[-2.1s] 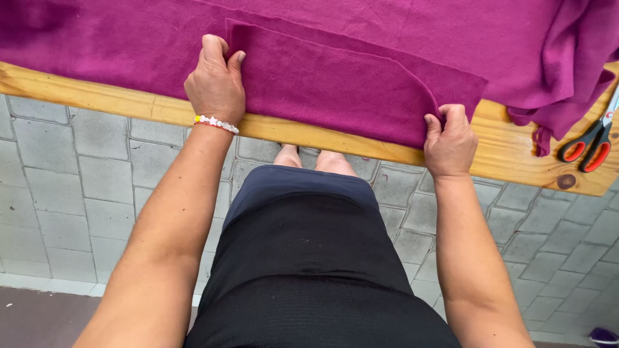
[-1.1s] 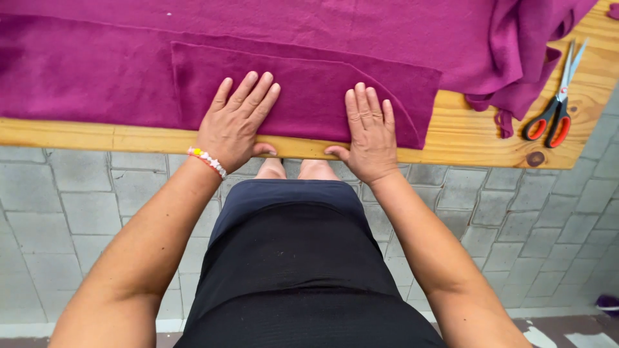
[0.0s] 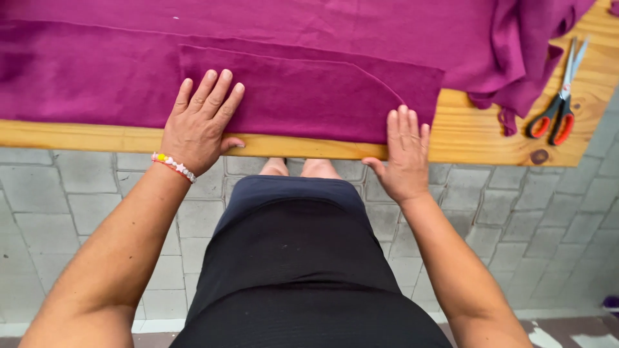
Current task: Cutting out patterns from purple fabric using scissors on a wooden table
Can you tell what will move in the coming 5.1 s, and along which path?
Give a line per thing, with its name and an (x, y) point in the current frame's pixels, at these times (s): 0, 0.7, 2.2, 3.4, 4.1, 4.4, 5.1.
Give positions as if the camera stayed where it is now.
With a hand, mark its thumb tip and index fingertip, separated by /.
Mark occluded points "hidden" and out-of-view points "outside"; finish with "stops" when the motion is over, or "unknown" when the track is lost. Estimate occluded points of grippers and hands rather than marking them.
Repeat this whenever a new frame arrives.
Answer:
black and red scissors: (562, 99) (562, 99) (599, 137) (428, 167) (434, 165) (432, 164) (437, 161)
left hand: (248, 146)/(243, 87) (230, 147)/(204, 78) (380, 176)/(421, 137) (389, 175)/(415, 139) (383, 175)/(416, 144) stops
right hand: (358, 162)/(391, 114) (356, 167)/(390, 117) (571, 170)/(571, 167) (391, 192)/(397, 188) (397, 190)/(405, 192) (398, 188)/(408, 194) (405, 189)/(418, 194)

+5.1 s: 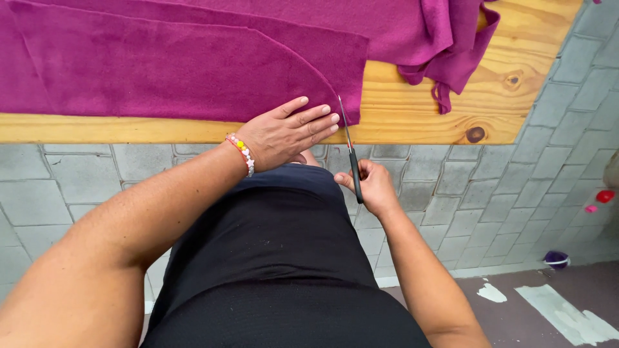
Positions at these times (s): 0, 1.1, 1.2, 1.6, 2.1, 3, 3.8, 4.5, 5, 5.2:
black and red scissors: (351, 152) (352, 147) (354, 148) (355, 143) (360, 142) (362, 138) (359, 137) (358, 127) (357, 119) (355, 114)
right hand: (335, 177)/(350, 180) (339, 170)/(358, 179) (341, 172)/(360, 178) (342, 167)/(365, 174) (348, 166)/(373, 170) (350, 165)/(379, 168) (350, 167)/(375, 169) (350, 158)/(376, 158) (354, 151)/(379, 150) (351, 148)/(376, 145)

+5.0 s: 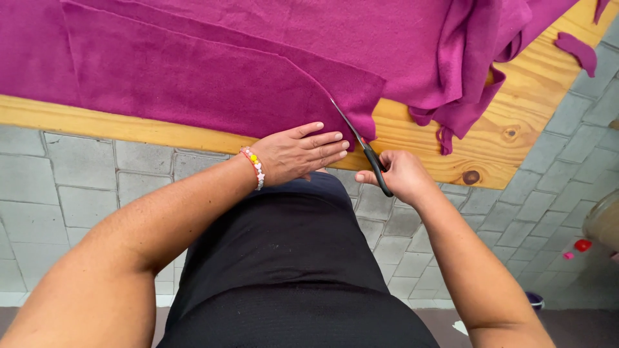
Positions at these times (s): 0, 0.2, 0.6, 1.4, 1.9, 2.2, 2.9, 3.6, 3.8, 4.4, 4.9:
black and red scissors: (365, 148) (363, 143) (361, 138) (360, 135) (356, 128) (350, 123) (347, 114) (336, 108) (330, 104) (323, 100) (320, 100)
left hand: (307, 181)/(343, 154) (311, 187)/(344, 156) (290, 176)/(322, 122) stops
right hand: (357, 178)/(381, 179) (355, 174)/(379, 174) (355, 168)/(380, 170) (355, 166)/(379, 166) (353, 159)/(378, 159) (345, 154)/(372, 152) (344, 147)/(370, 145) (336, 143)/(359, 140) (336, 137)/(352, 139) (315, 135)/(347, 139) (321, 134)/(342, 134)

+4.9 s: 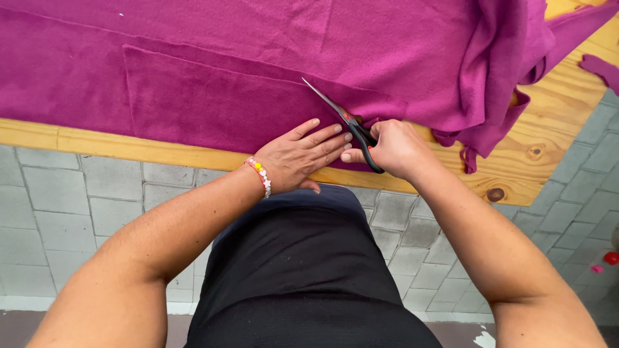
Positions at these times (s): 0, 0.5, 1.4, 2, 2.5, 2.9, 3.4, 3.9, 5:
black and red scissors: (350, 124) (349, 122) (362, 116) (360, 108) (345, 125) (342, 122) (355, 120) (354, 103) (351, 102)
left hand: (319, 194)/(349, 147) (319, 193)/(348, 147) (285, 183)/(315, 120) stops
right hand: (351, 156)/(371, 156) (356, 149)/(371, 156) (364, 155)/(394, 141) (368, 147)/(398, 137) (333, 157)/(363, 162) (329, 154)/(361, 161) (351, 158)/(384, 151) (362, 145)/(394, 127) (365, 135)/(391, 122)

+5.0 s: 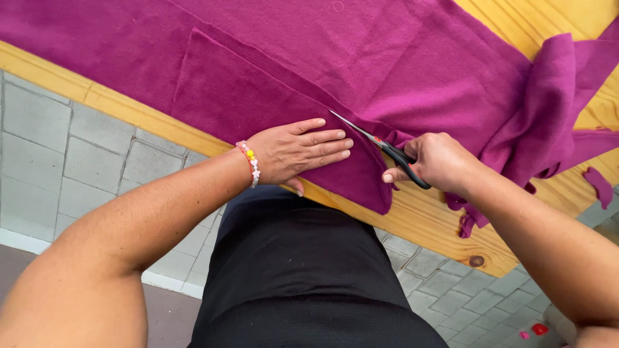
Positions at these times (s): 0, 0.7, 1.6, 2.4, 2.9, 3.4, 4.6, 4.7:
black and red scissors: (383, 145) (384, 149) (375, 142) (367, 139) (360, 136) (354, 131) (331, 118) (330, 117)
left hand: (300, 203)/(348, 154) (318, 103)/(311, 94) (294, 142)/(307, 118) (294, 146)/(306, 120) stops
right hand: (387, 180)/(414, 176) (385, 187)/(409, 182) (374, 183)/(405, 178) (370, 179)/(399, 173) (362, 173)/(391, 169) (354, 168)/(387, 163) (327, 154)/(363, 150) (327, 153)/(364, 149)

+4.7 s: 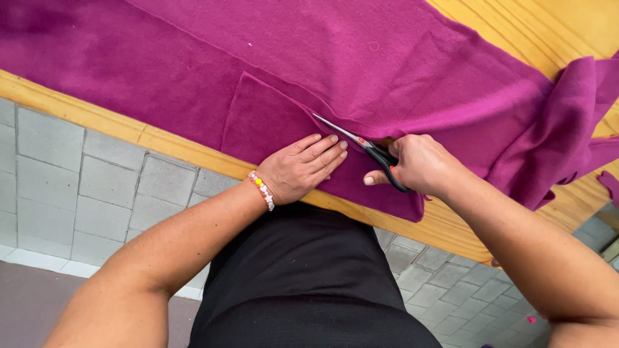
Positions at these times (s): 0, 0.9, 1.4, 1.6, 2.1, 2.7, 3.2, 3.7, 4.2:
black and red scissors: (367, 145) (359, 143) (348, 138) (349, 139) (340, 134) (330, 128) (320, 123) (308, 118) (301, 112)
left hand: (334, 174)/(347, 155) (327, 177)/(341, 161) (276, 145)/(284, 119) (274, 144)/(281, 119) (275, 143)/(278, 122) stops
right hand: (365, 179)/(400, 174) (358, 179)/(392, 172) (348, 175)/(381, 169) (353, 174)/(384, 170) (343, 169)/(376, 165) (333, 164)/(365, 160) (320, 161)/(354, 155) (305, 155)/(342, 150) (298, 151)/(335, 144)

